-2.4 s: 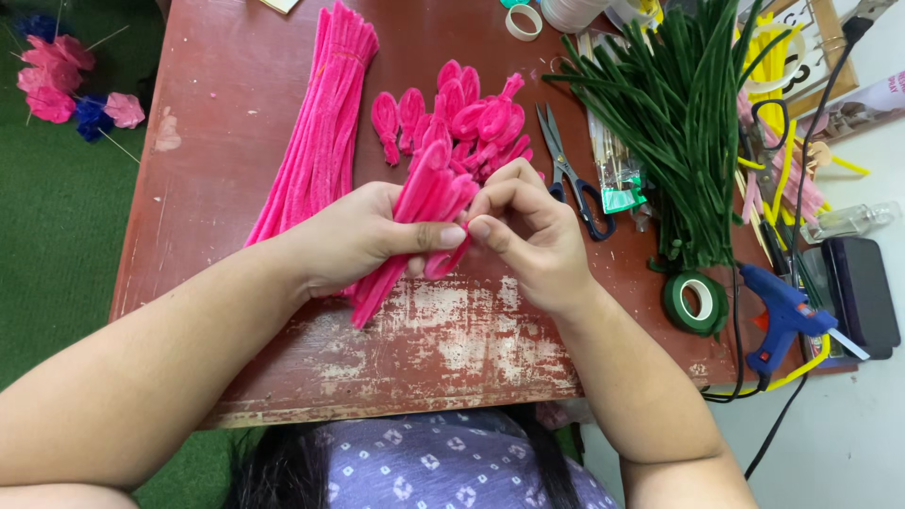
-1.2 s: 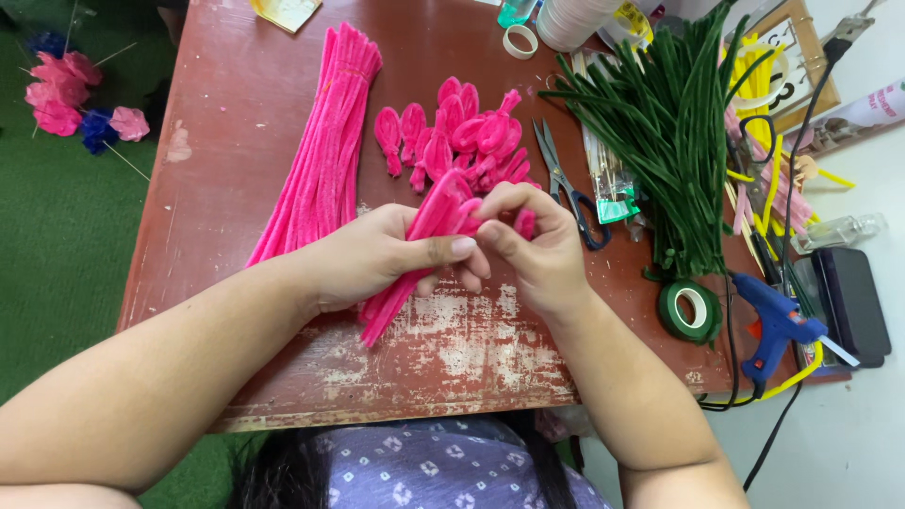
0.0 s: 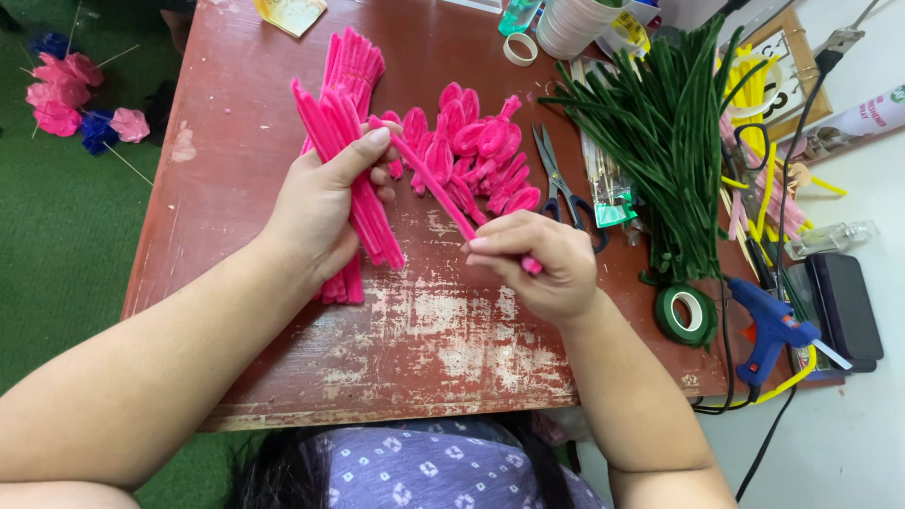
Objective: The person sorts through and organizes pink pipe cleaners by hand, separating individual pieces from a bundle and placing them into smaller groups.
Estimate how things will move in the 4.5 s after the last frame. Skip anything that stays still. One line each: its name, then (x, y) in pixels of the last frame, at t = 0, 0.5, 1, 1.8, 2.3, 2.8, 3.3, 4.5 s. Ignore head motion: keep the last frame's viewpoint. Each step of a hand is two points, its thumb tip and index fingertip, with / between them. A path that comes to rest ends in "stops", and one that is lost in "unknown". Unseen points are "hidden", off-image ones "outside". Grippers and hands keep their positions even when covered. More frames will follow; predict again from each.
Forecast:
handful of long folded pink pipe cleaners: (349, 173) (399, 191) (418, 210) (426, 248) (418, 236) (424, 255) (380, 188) (417, 216)
bunch of short folded pink pipe cleaners: (530, 263) (537, 213) (532, 223) (560, 222) (541, 226) (530, 235) (601, 202) (528, 234)
left hand: (390, 132)/(388, 127) (457, 208)/(450, 193) (462, 233)/(460, 224) (485, 274)/(489, 267) (472, 217)/(482, 239) (479, 241)/(484, 268) (436, 175)/(431, 160) (468, 244)/(462, 228)
right hand: (466, 252)/(471, 245) (473, 206)/(477, 197) (466, 219)/(472, 212) (527, 210)/(517, 216) (554, 183)/(549, 182) (476, 234)/(480, 219) (579, 164)/(589, 171) (475, 229)/(476, 221)

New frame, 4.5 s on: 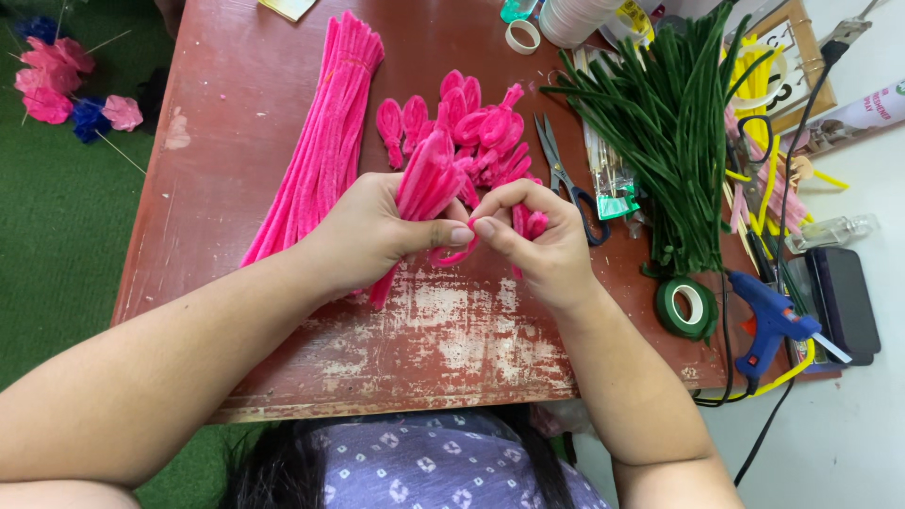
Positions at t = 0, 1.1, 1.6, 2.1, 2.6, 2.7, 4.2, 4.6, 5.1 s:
handful of long folded pink pipe cleaners: (417, 206) (435, 241) (431, 226) (421, 211) (370, 178) (377, 181) (419, 208) (420, 210) (424, 214)
bunch of short folded pink pipe cleaners: (530, 226) (560, 233) (536, 209) (618, 194) (603, 330) (589, 336) (533, 223) (531, 229) (527, 234)
left hand: (469, 236)/(463, 220) (485, 272)/(481, 267) (470, 210)/(476, 218) (467, 209)/(464, 208) (402, 135)/(404, 137) (414, 139)/(418, 142) (474, 234)/(467, 210) (470, 243)/(462, 216) (484, 242)/(476, 223)
right hand: (476, 221)/(477, 213) (534, 217)/(526, 218) (518, 186)/(507, 185) (584, 169)/(578, 169) (534, 303)/(548, 292) (521, 307)/(524, 297) (478, 214)/(476, 210) (470, 222)/(474, 220) (471, 224)/(470, 225)

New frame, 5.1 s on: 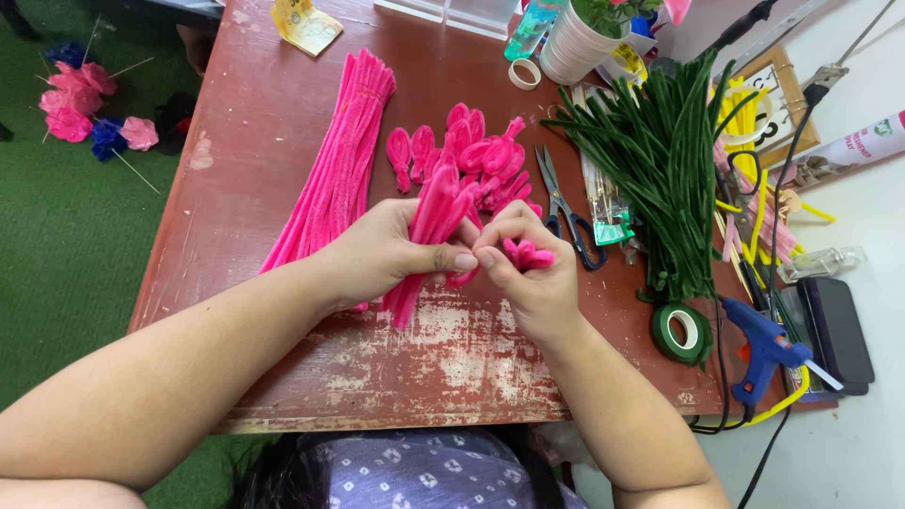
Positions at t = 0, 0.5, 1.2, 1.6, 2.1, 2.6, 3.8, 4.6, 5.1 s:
handful of long folded pink pipe cleaners: (430, 236) (437, 257) (432, 258) (429, 256) (421, 237) (373, 183) (424, 226) (433, 250) (431, 245)
bunch of short folded pink pipe cleaners: (527, 257) (542, 253) (556, 237) (528, 239) (590, 220) (562, 295) (527, 246) (543, 252) (536, 250)
left hand: (486, 264)/(479, 246) (487, 293)/(490, 280) (483, 246)/(483, 264) (476, 243)/(475, 248) (474, 240)/(470, 234) (418, 156)/(423, 147) (476, 254)/(465, 233) (480, 275)/(480, 273) (480, 262)/(483, 262)
right hand: (475, 247)/(473, 248) (506, 247)/(499, 251) (548, 223)/(534, 223) (482, 235)/(481, 222) (564, 201)/(553, 202) (485, 331)/(499, 307) (472, 246)/(474, 241) (503, 247)/(498, 251) (493, 247)/(488, 245)

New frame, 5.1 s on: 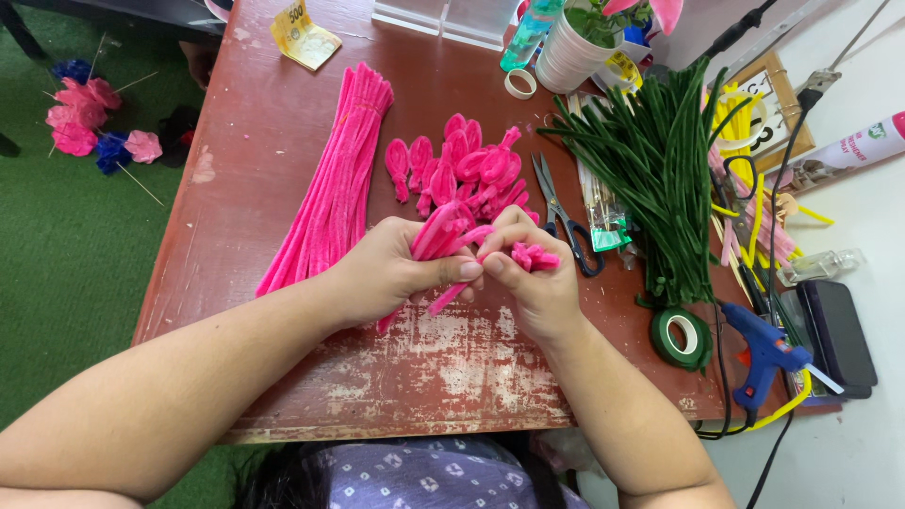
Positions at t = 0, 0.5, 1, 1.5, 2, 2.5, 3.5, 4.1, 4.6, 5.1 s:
handful of long folded pink pipe cleaners: (428, 253) (434, 263) (434, 263) (434, 273) (363, 202) (377, 197) (421, 220) (425, 242) (430, 262) (432, 259)
bunch of short folded pink pipe cleaners: (532, 257) (548, 256) (560, 247) (550, 255) (578, 257) (539, 244) (531, 248) (535, 256) (551, 254) (552, 244)
left hand: (477, 269)/(479, 269) (488, 293)/(493, 292) (477, 279)/(484, 286) (483, 269)/(493, 294) (403, 167)/(411, 157) (434, 191)/(439, 178) (470, 255)/(468, 235) (480, 258)/(485, 251) (485, 280)/(488, 278) (480, 262)/(481, 270)
right hand: (489, 255)/(484, 252) (506, 250)/(502, 254) (554, 220)/(543, 222) (497, 248)/(499, 240) (518, 231)/(535, 231) (482, 243)/(488, 237) (477, 250)/(479, 243) (488, 247)/(485, 250) (515, 249)/(505, 255) (552, 215)/(539, 214)

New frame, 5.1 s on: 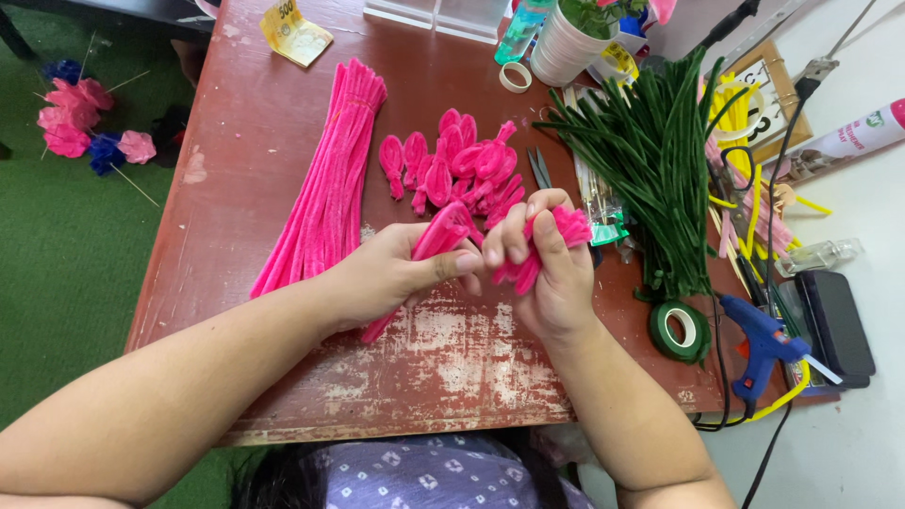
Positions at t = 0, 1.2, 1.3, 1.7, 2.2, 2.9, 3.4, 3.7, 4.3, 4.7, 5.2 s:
handful of long folded pink pipe cleaners: (427, 257) (403, 233) (392, 225) (376, 210) (408, 225) (420, 232) (432, 260) (431, 262) (428, 255) (435, 274) (415, 225)
bunch of short folded pink pipe cleaners: (547, 240) (607, 214) (619, 216) (563, 242) (524, 253) (527, 254) (551, 254) (567, 249) (542, 242) (522, 263) (569, 236)
left hand: (475, 260)/(476, 268) (454, 224)/(451, 221) (441, 206)/(442, 202) (425, 176)/(438, 162) (467, 244)/(461, 219) (473, 264)/(471, 246) (489, 298)/(494, 294) (481, 294)/(486, 295) (464, 243)/(469, 246) (468, 280)/(472, 278) (457, 230)/(459, 227)
right hand: (547, 211)/(533, 210) (596, 201)/(589, 194) (615, 204)/(607, 194) (513, 256)/(518, 247) (470, 248)/(473, 243) (477, 249)/(481, 249) (509, 254)/(502, 258) (531, 244)/(523, 248) (490, 236)/(494, 225) (463, 260)/(463, 246) (523, 225)/(527, 214)

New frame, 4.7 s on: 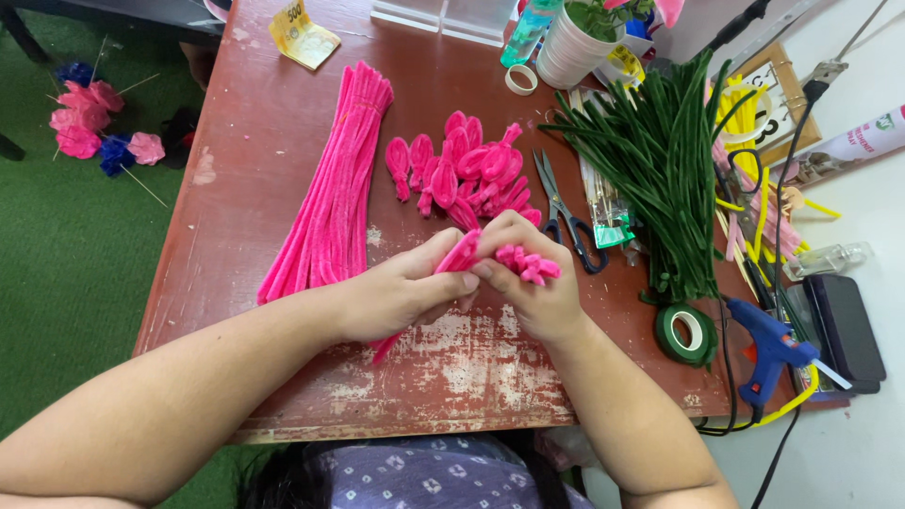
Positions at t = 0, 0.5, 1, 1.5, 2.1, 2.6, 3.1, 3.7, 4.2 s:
handful of long folded pink pipe cleaners: (440, 276) (420, 226) (411, 216) (371, 212) (352, 190) (358, 190) (414, 225) (420, 232) (427, 253)
bunch of short folded pink pipe cleaners: (527, 264) (574, 238) (592, 250) (591, 293) (504, 305) (495, 303) (530, 250) (533, 251) (539, 258)
left hand: (473, 281)/(477, 279) (462, 232)/(464, 228) (461, 233)/(457, 228) (410, 161)/(421, 155) (390, 146)/(401, 136) (407, 164)/(406, 153) (467, 243)/(464, 229) (470, 255)/(469, 243) (474, 264)/(487, 269)
right hand: (468, 262)/(468, 248) (528, 227)/(533, 216) (544, 232)/(551, 225) (544, 253)/(557, 255) (452, 293)/(454, 284) (446, 295)/(447, 291) (480, 248)/(486, 243) (481, 246)/(484, 242) (491, 255)/(491, 251)

